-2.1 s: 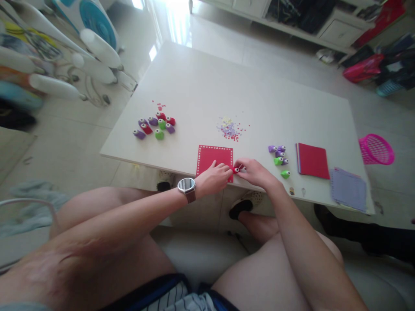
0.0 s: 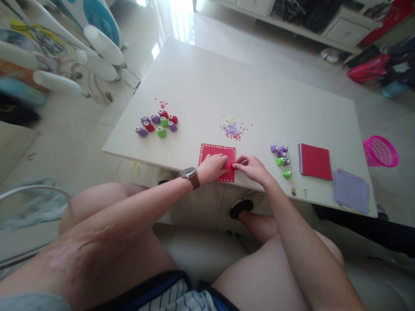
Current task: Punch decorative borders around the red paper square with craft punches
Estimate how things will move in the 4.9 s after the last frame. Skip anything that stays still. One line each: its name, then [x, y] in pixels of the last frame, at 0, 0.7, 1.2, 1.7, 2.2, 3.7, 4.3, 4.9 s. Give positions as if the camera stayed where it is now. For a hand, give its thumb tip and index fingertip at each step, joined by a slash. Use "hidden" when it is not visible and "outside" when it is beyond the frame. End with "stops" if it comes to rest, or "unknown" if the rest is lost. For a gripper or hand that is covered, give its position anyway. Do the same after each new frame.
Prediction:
red craft punch: [233, 166] [233, 165] [233, 164] [242, 166] [253, 164] [251, 168] [251, 168] [251, 165]
left hand: [228, 169]/[224, 167] [238, 163]/[225, 164] [236, 164]/[224, 161] [227, 161]/[223, 163] [224, 164]/[223, 163] [238, 167]/[237, 167] [241, 155]/[241, 156] [149, 98]/[146, 93]
right hand: [233, 165]/[235, 166] [230, 166]/[235, 165] [228, 165]/[235, 165] [240, 167]/[241, 163] [252, 167]/[248, 166] [250, 168]/[251, 162] [249, 168]/[251, 162] [249, 167]/[248, 162]

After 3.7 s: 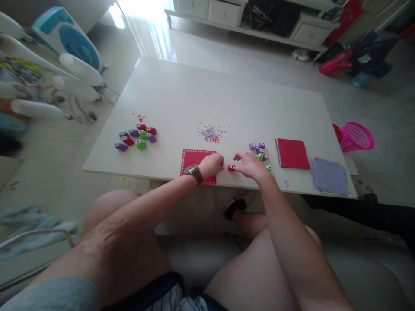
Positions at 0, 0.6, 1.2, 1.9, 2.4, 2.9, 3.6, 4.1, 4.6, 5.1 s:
red craft punch: [231, 168] [231, 168] [229, 163] [230, 166] [229, 166] [222, 162] [179, 148] [158, 149] [149, 148] [140, 147]
left hand: [222, 168]/[221, 168] [221, 156]/[222, 157] [124, 114]/[120, 110] [168, 125]/[173, 122] [196, 163]/[201, 162] [200, 163]/[203, 163] [187, 154]/[189, 153] [162, 154]/[166, 153] [160, 153]/[166, 153] [168, 153]/[177, 153]
right hand: [232, 167]/[233, 161] [231, 167]/[232, 162] [230, 167]/[230, 163] [234, 170]/[233, 166] [235, 170]/[231, 170] [228, 167]/[224, 167] [209, 162]/[205, 157] [212, 163]/[208, 161] [212, 163]/[209, 163] [214, 165]/[212, 165]

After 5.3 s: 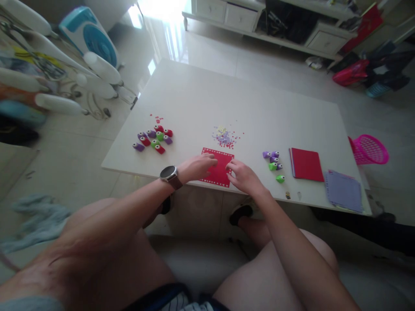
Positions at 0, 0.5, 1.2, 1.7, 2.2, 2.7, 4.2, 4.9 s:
purple craft punch: [266, 155] [267, 154] [251, 161] [242, 169] [237, 173] [234, 174] [229, 176] [227, 176]
left hand: [209, 171]/[214, 169] [214, 186]/[223, 177] [211, 182]/[221, 180] [215, 182]/[218, 184] [217, 180]/[219, 181] [217, 179]/[219, 181] [218, 181]/[218, 176] [219, 181]/[219, 175]
right hand: [228, 174]/[226, 174] [251, 164]/[252, 156] [251, 165]/[246, 161] [242, 170]/[240, 170] [237, 174]/[235, 173] [235, 176]/[232, 174] [231, 179]/[229, 178] [227, 178]/[226, 176]

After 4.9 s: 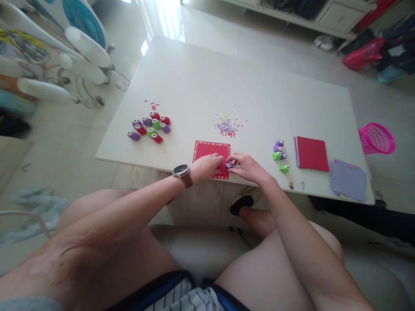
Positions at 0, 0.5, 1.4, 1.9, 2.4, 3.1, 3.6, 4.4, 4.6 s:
purple craft punch: [229, 166] [228, 165] [233, 165] [240, 162] stops
left hand: [220, 171]/[220, 166] [231, 165]/[220, 164] [222, 162]/[219, 165] [220, 164]/[218, 166] [218, 165]/[216, 165] [219, 165]/[216, 165] [218, 165]/[217, 166] [212, 167]/[212, 169] [210, 165]/[211, 167]
right hand: [228, 169]/[227, 167] [226, 165]/[231, 164] [232, 165]/[236, 161] [242, 165]/[238, 163] [238, 166]/[231, 169] [236, 163]/[234, 155] [238, 137]/[236, 135] [245, 114]/[240, 114] [239, 106]/[236, 106]

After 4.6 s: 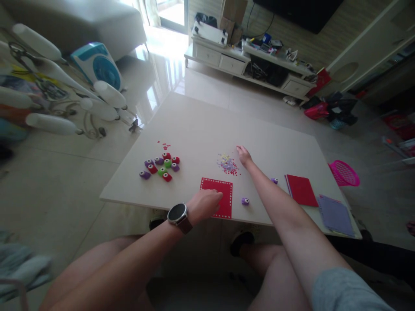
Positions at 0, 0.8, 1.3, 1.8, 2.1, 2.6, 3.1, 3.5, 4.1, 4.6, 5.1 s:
left hand: [217, 203]/[217, 205] [222, 200]/[222, 203] [222, 201]/[222, 204] [221, 202]/[222, 204] [221, 201]/[222, 203] [222, 200]/[223, 202] stops
right hand: [237, 147]/[234, 147] [220, 162]/[215, 157] [220, 164]/[216, 161] [225, 166]/[221, 162] [226, 158]/[221, 157] [227, 176]/[219, 168] [226, 176]/[218, 167] [232, 178]/[223, 169] [240, 181]/[230, 173] [236, 179]/[226, 171] [244, 181]/[234, 172]

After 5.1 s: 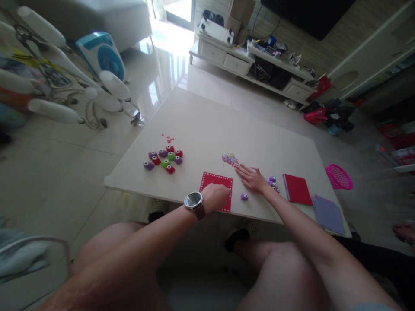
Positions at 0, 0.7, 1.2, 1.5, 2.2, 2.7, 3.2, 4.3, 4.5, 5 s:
purple craft punch: [244, 197] [244, 197] [244, 197] [244, 197] [245, 197] [237, 190] [209, 177] [179, 168] stops
green craft punch: [272, 189] [272, 189] [272, 189] [272, 189] [272, 189] [272, 189] [272, 189] [271, 188] [267, 190] [254, 201]
left hand: [224, 196]/[225, 198] [224, 197]/[224, 198] [224, 197]/[225, 198] [224, 197]/[225, 198] [220, 200]/[223, 199] [229, 195]/[232, 187] [208, 179]/[209, 178] [207, 182]/[208, 183] [224, 197]/[225, 197] [221, 206]/[227, 204]
right hand: [243, 178]/[234, 169] [240, 171]/[236, 160] [236, 168]/[231, 158] [235, 168]/[229, 160] [245, 203]/[243, 197] [237, 194]/[236, 190] [232, 192]/[229, 183] [269, 189]/[268, 188] [266, 192]/[263, 189] [251, 202]/[250, 200]

